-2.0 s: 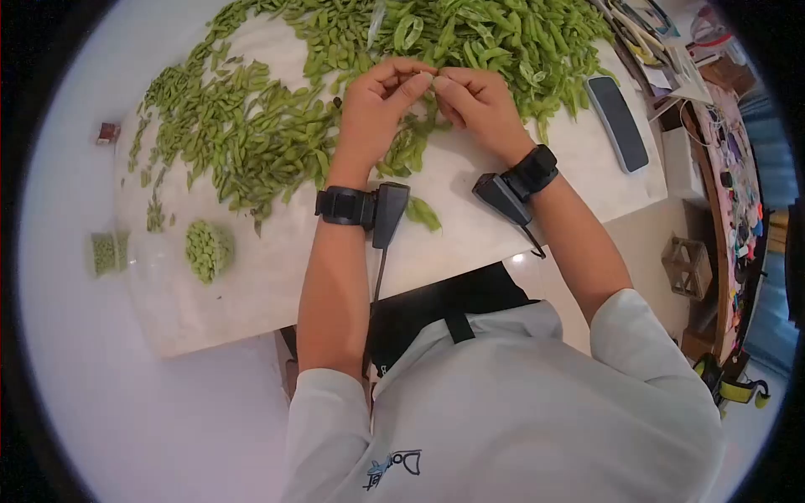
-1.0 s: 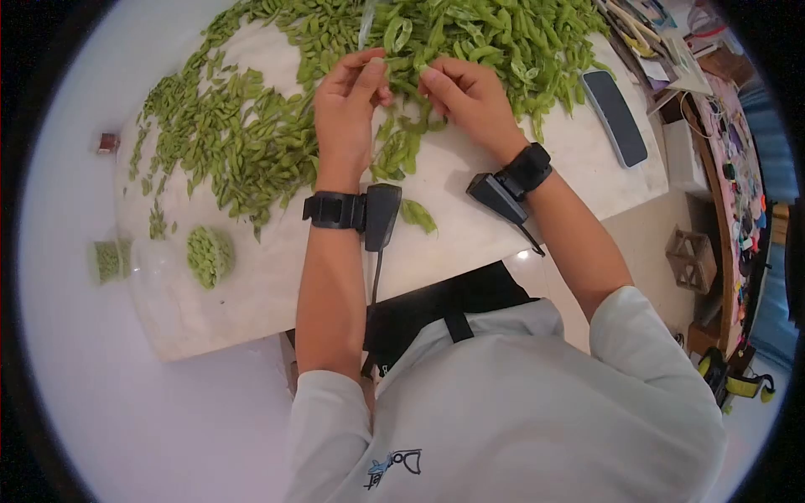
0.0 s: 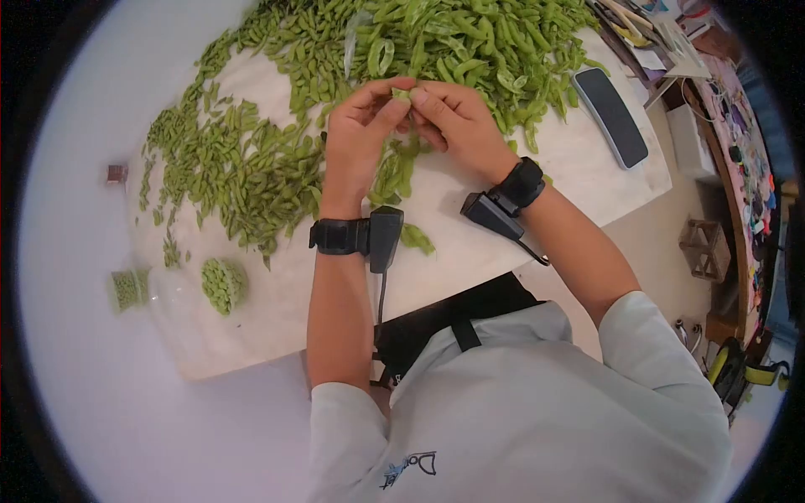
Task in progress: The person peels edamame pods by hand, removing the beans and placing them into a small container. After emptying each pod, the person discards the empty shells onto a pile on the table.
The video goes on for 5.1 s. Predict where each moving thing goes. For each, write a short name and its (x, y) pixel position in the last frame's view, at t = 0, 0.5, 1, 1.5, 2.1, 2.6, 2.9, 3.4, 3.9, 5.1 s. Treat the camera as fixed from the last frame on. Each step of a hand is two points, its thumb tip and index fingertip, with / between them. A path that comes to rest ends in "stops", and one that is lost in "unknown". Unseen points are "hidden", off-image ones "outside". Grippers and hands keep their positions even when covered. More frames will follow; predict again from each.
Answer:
left hand: (400, 97)/(409, 87) (387, 107)/(401, 103) (386, 107)/(404, 101) (407, 116)/(405, 102) (398, 117)/(389, 104) (397, 120)/(388, 107) (396, 119)/(388, 104) (401, 118)/(393, 109) (400, 118)/(394, 108) (190, 278)/(196, 275)
right hand: (417, 94)/(420, 127) (404, 110)/(404, 133) (412, 102)/(418, 134) (419, 98)/(437, 125) (409, 97)/(422, 128) (410, 97)/(419, 125) (409, 97)/(419, 125) (409, 98)/(420, 128) (410, 94)/(422, 126) (407, 98)/(420, 113)

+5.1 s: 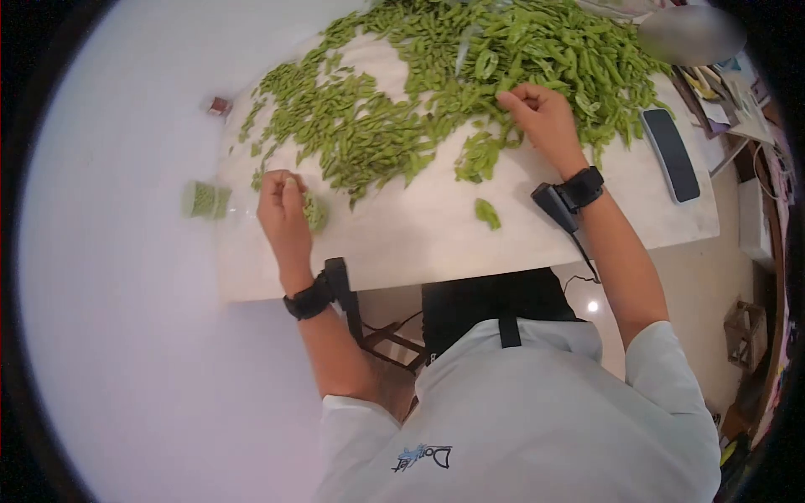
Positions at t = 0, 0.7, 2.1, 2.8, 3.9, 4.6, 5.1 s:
long green edamame pod: hidden hidden (409, 41) (513, 94) (495, 98) stops
left hand: (291, 180)/(297, 180) (339, 89)/(338, 83) (410, 47)/(402, 38) (496, 106)/(491, 77) (488, 98)/(489, 96) (491, 97)/(486, 92) (486, 93)/(475, 81)
right hand: (502, 95)/(510, 111) (513, 89)/(512, 101) (506, 93)/(504, 99) (512, 91)/(511, 92) (502, 98)/(506, 113) (506, 89)/(506, 108) (499, 100)/(499, 110)

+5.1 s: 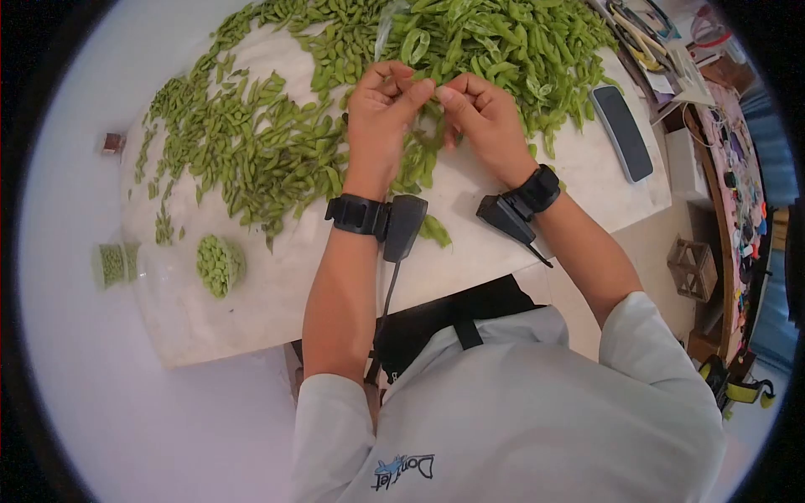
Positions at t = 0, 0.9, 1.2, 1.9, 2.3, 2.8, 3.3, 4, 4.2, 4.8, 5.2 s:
long green edamame pod: (435, 93) (442, 95) (443, 89) (432, 87) (433, 87) (434, 89) (435, 78) (430, 95) (428, 100) (408, 114) (411, 108)
shelled edamame bean: hidden hidden hidden hidden hidden hidden hidden (434, 89) (431, 93) (189, 266) hidden
left hand: (426, 85)/(409, 70) (402, 70)/(404, 62) (429, 86)/(428, 78) (420, 81)/(418, 91) (422, 81)/(422, 89) (423, 83)/(425, 90) (425, 81)/(424, 81) (425, 98)/(424, 80) (427, 102)/(425, 88) (195, 273)/(185, 264) (187, 268)/(179, 262)
right hand: (444, 93)/(442, 105) (440, 105)/(437, 90) (443, 99)/(441, 81) (442, 93)/(432, 92) (445, 92)/(438, 98) (446, 94)/(442, 99) (448, 87)/(441, 98) (439, 97)/(434, 101) (435, 107)/(429, 107) (425, 118)/(419, 115) (429, 114)/(422, 109)

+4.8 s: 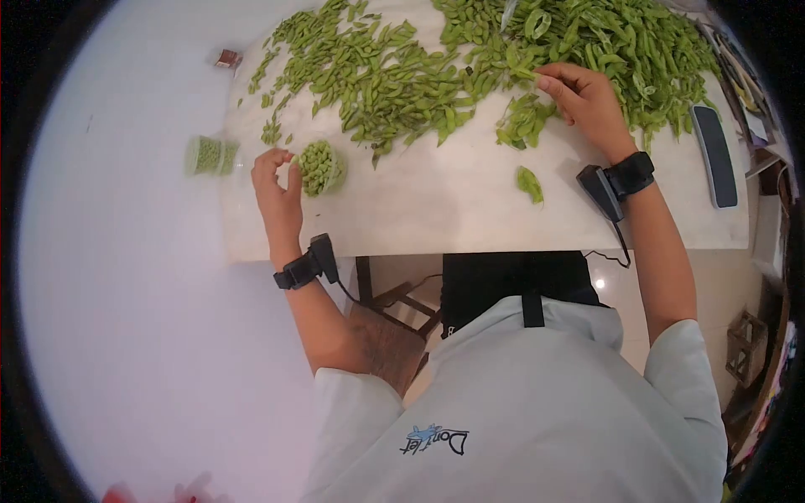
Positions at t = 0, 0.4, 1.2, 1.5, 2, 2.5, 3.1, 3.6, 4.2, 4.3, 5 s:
long green edamame pod: (526, 74) (529, 70) (544, 51) (546, 58) (546, 59) (551, 60) (556, 56) (557, 59) (547, 67) stops
shelled edamame bean: hidden hidden hidden hidden hidden hidden hidden hidden (551, 63) (546, 62) (305, 141)
left hand: (298, 165)/(291, 154) (290, 162)/(283, 154) (545, 55)/(545, 62) (543, 60)/(544, 68) (542, 61)/(539, 65) (548, 63)/(546, 69) (550, 61)/(546, 46) (551, 70)/(548, 52) (546, 75)/(537, 61) (543, 76)/(533, 61) (306, 141)/(297, 140)
right hand: (540, 80)/(536, 79) (544, 77)/(538, 75) (552, 74)/(550, 77) (552, 73)/(548, 76) (553, 69)/(548, 84) (557, 66)/(557, 92) (573, 61)/(566, 91) (568, 59)/(564, 89) (555, 67)/(559, 87) (552, 67)/(556, 91) (555, 66)/(559, 95)

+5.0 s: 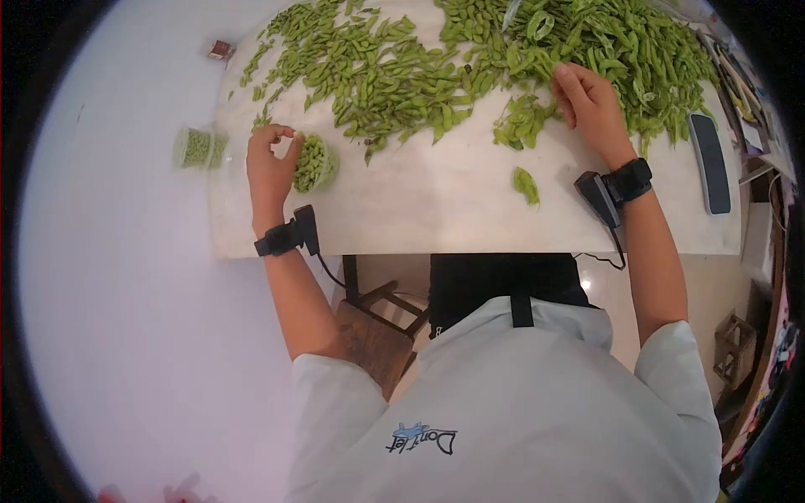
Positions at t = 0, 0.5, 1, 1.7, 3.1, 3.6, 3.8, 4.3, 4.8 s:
long green edamame pod: (545, 67) (544, 66) (546, 61) (542, 74) (551, 82) (544, 81) (545, 82) (549, 83) (557, 78)
left hand: (298, 136)/(288, 134) (298, 146)/(301, 136) (443, 55)/(444, 55) (555, 71)/(553, 62) (551, 75)/(547, 79) (549, 77)/(544, 85) (553, 78)/(546, 87) (559, 81)/(556, 83) (556, 75)/(554, 60)
right hand: (558, 68)/(560, 97) (557, 68)/(559, 97) (568, 66)/(558, 92) (569, 62)/(567, 97) (570, 65)/(566, 98) (556, 72)/(562, 101) (559, 72)/(559, 104) (567, 67)/(568, 111) (570, 63)/(574, 106)

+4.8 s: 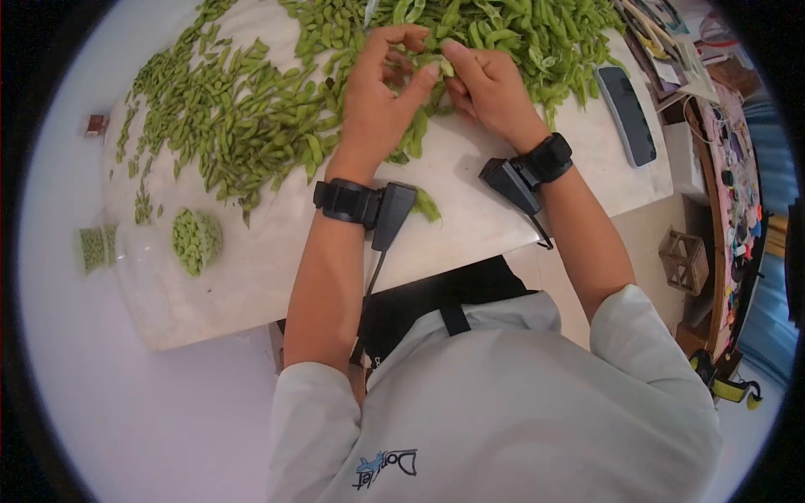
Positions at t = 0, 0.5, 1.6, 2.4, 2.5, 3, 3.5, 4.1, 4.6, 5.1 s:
long green edamame pod: (436, 63) (440, 41) (664, 106) stops
shelled edamame bean: hidden (464, 179) (488, 194) (480, 183) (467, 179) hidden hidden hidden hidden hidden
left hand: (432, 67)/(428, 48) (426, 60)/(425, 44) (486, 201)/(473, 186) (475, 188)/(476, 175) (467, 190)/(472, 175) (230, 190)/(224, 177) (185, 221)/(181, 214) (182, 224)/(178, 217) (169, 228)/(167, 219) (309, 119)/(310, 101)
right hand: (449, 48)/(461, 97) (458, 38)/(459, 83) (467, 39)/(456, 32) (468, 41)/(458, 37) (465, 41)/(455, 36) (496, 30)/(481, 24) (647, 71)/(642, 62) (590, 34)/(578, 27) (537, 20)/(532, 7) (566, 6)/(568, 20)

